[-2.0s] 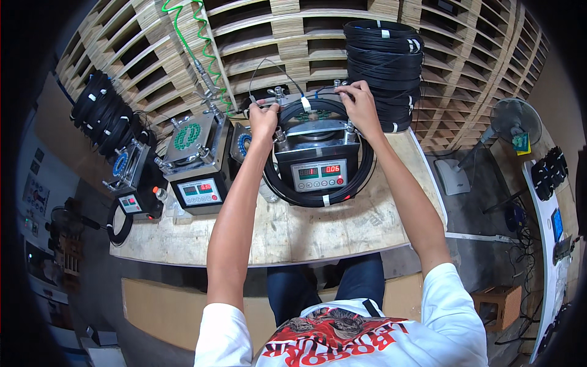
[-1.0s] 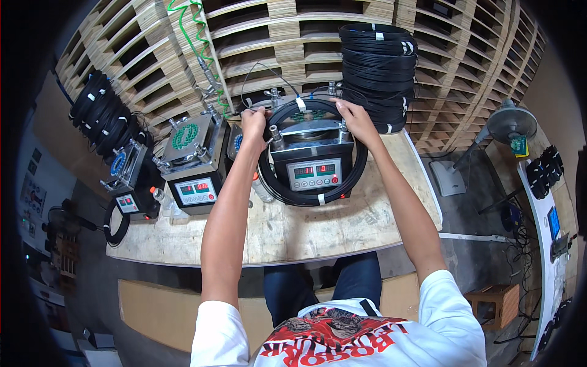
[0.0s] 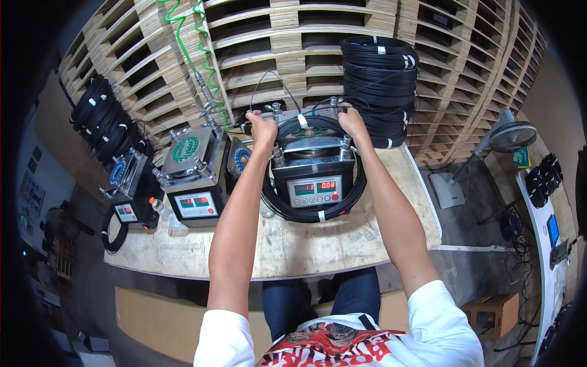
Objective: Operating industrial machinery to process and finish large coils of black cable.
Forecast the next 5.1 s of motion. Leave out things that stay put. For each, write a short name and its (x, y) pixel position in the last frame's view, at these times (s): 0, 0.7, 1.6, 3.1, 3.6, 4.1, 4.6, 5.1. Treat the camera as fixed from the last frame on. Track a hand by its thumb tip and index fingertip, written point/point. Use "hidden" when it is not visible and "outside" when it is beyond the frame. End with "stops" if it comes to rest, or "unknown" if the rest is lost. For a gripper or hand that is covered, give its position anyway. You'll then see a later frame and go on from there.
left hand: (270, 118)/(259, 112) (279, 117)/(268, 104) (272, 111)/(263, 106) (280, 114)/(276, 109) (283, 116)/(264, 105) (282, 114)/(261, 106) (280, 117)/(266, 106) (279, 120)/(266, 106)

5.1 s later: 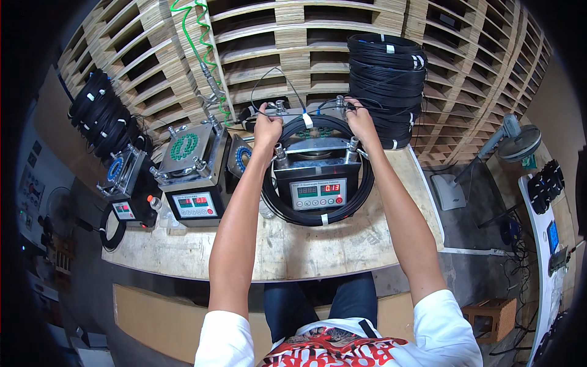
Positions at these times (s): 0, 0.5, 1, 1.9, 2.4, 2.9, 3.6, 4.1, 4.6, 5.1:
left hand: (279, 119)/(266, 104) (277, 117)/(263, 105) (280, 114)/(264, 105) (278, 117)/(261, 105) (281, 113)/(263, 105) (282, 112)/(260, 106) (274, 116)/(264, 105) (265, 114)/(262, 109) (269, 112)/(266, 110) (270, 124)/(258, 109)

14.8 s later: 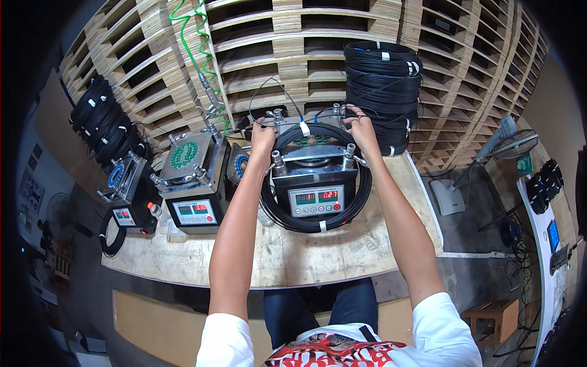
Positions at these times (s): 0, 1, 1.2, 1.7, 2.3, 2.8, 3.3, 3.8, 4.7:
left hand: (272, 128)/(264, 118) (271, 124)/(272, 116) (270, 127)/(272, 116) (271, 121)/(273, 118) (272, 119)/(276, 118) (272, 118)/(276, 119) (271, 117)/(275, 118) (271, 117)/(275, 119) (274, 130)/(278, 125)
right hand: (354, 122)/(345, 107) (348, 119)/(340, 106) (347, 119)/(339, 108) (346, 119)/(337, 109) (344, 117)/(338, 107) (344, 116)/(338, 109) (344, 115)/(337, 109) (343, 115)/(339, 109) (338, 101)/(341, 109)

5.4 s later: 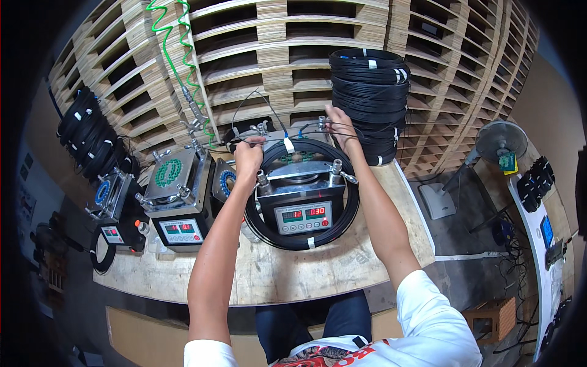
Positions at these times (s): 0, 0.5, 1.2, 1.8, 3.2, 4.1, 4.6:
left hand: (259, 143)/(264, 139) (254, 146)/(259, 140) (263, 134)/(266, 134) (258, 122)/(261, 125) (258, 186)/(253, 183) (282, 187)/(256, 159) (284, 188)/(255, 159)
right hand: (325, 111)/(329, 108) (309, 118)/(306, 115) (336, 137)/(335, 141) (333, 139)/(332, 142) (331, 135)/(329, 139) (349, 161)/(360, 151) (349, 178)/(356, 173)

